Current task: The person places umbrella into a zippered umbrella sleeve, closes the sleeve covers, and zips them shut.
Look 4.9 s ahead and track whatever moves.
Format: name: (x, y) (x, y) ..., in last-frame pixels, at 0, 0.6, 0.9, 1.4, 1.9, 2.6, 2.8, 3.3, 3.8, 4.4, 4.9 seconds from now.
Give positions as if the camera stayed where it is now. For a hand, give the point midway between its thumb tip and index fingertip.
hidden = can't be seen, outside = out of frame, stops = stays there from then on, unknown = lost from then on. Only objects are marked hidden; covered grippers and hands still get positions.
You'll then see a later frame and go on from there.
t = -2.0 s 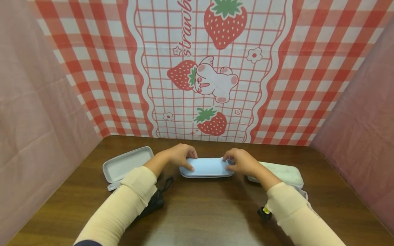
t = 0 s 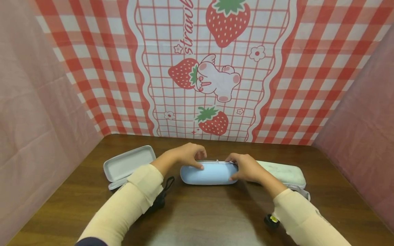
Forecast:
light blue zippered umbrella case: (209, 173) (210, 174) (211, 174) (209, 174) (210, 172) (211, 171) (211, 171) (210, 170) (210, 169) (214, 168) (216, 169)
left hand: (207, 163) (220, 158) (222, 160) (215, 160) (199, 159) (190, 158) (190, 158) (192, 157) (191, 156) (186, 160) (191, 163)
right hand: (230, 170) (232, 172) (231, 172) (232, 171) (231, 169) (232, 168) (232, 168) (224, 167) (218, 168) (221, 166) (223, 166)

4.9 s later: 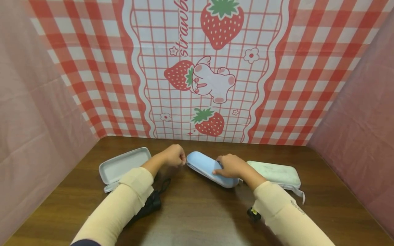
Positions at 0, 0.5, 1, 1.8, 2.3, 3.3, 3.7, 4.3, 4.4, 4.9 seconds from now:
light blue zippered umbrella case: (212, 169) (215, 169) (215, 170) (211, 174) (209, 175) (205, 175) (207, 172) (210, 168) (210, 167) (209, 163)
left hand: (187, 164) (200, 170) (204, 170) (202, 164) (203, 163) (199, 164) (196, 162) (187, 161) (186, 161) (184, 163)

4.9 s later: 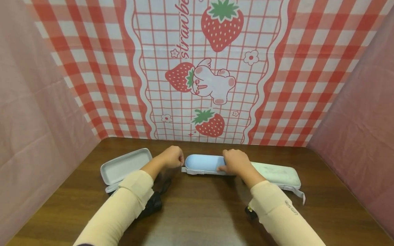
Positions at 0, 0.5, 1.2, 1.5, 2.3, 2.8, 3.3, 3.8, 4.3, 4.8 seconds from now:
black folded umbrella: (148, 208) (148, 208) (148, 208) (148, 208) (148, 208) (148, 208) (148, 208) (123, 212) (126, 211) (137, 210)
left hand: (185, 164) (191, 166) (197, 170) (196, 169) (191, 157) (171, 164) (132, 159) (109, 158) (113, 162) (114, 165)
right hand: (225, 164) (224, 163) (225, 161) (226, 160) (205, 167) (177, 187) (156, 200) (147, 202) (142, 205) (154, 203)

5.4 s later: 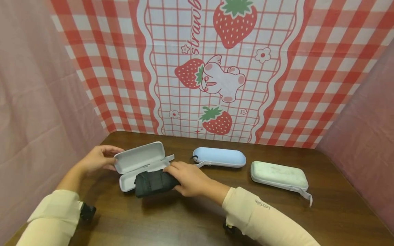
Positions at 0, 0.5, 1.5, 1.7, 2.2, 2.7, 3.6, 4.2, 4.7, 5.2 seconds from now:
black zippered case with gray lining: (142, 168) (146, 170) (148, 174) (148, 174) (148, 175) (148, 174) (148, 175) (148, 175) (148, 175) (148, 179)
black folded umbrella: (161, 182) (157, 175) (148, 184) stops
left hand: (126, 156) (129, 156) (131, 158) (131, 158) (131, 158) (131, 158) (131, 158) (131, 158) (131, 159) (135, 163)
right hand: (172, 179) (168, 172) (159, 180) (165, 177) (183, 165) (181, 173) (179, 182) (178, 185) (182, 176) (180, 161)

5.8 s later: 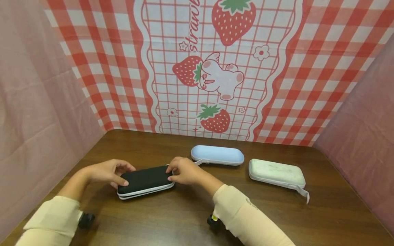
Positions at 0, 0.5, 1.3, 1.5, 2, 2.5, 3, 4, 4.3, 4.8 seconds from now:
black zippered case with gray lining: (146, 182) (146, 183) (155, 175) (156, 174) (155, 176) (155, 178) stops
left hand: (137, 177) (138, 179) (146, 174) (147, 172) (146, 173) (150, 165) (162, 163) (163, 165) (161, 165) (155, 166)
right hand: (172, 175) (173, 177) (173, 165) (173, 164) (173, 167) (175, 170) stops

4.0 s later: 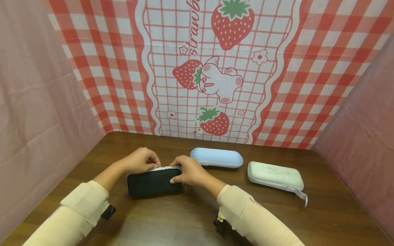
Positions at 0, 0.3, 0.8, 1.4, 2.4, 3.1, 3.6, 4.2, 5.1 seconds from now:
black zippered case with gray lining: (155, 182) (154, 181) (154, 182) (154, 181) (155, 176) (155, 176) (153, 177) (152, 175) (154, 171)
left hand: (162, 167) (161, 167) (154, 168) (146, 168) (130, 169) (130, 179) (132, 171) (133, 167) (140, 174)
right hand: (174, 173) (175, 173) (175, 173) (174, 172) (175, 169) (175, 167) (166, 175) (165, 174) (166, 171)

